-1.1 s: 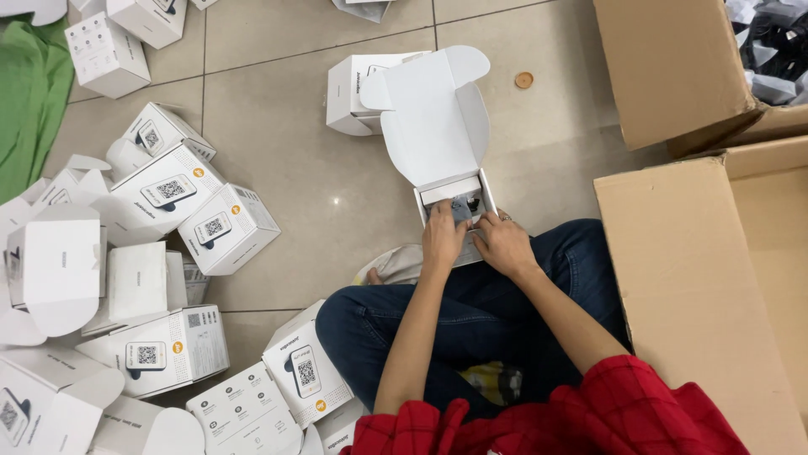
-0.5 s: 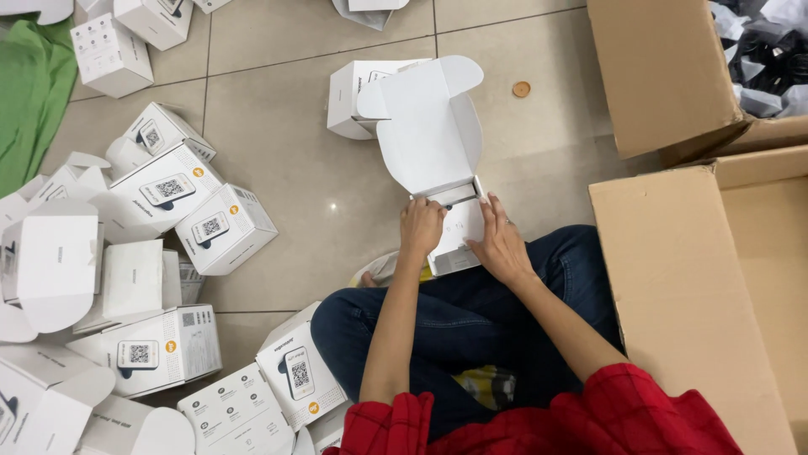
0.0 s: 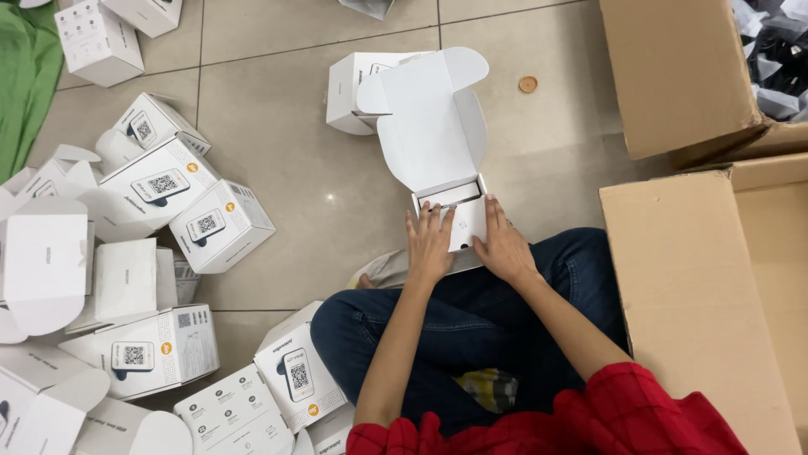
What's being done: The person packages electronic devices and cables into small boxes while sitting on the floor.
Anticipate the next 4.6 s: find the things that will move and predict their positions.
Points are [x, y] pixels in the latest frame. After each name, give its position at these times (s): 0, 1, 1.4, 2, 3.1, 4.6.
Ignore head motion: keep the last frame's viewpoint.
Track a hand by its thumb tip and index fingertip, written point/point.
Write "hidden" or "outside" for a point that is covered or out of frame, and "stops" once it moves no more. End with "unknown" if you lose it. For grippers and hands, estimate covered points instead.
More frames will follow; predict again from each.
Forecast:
white product box with hinged lid: [447, 197] [448, 193] [464, 221] [464, 223] [462, 216] [463, 214]
left hand: [456, 261]/[453, 210] [439, 177]/[405, 154] [449, 247]/[427, 226] [447, 250]/[443, 244] [437, 228]/[433, 225] [460, 245]/[423, 233]
right hand: [475, 239]/[492, 197] [474, 239]/[491, 193] [481, 243]/[495, 214] [500, 234]/[498, 226] [490, 233]/[489, 219] [483, 225]/[495, 227]

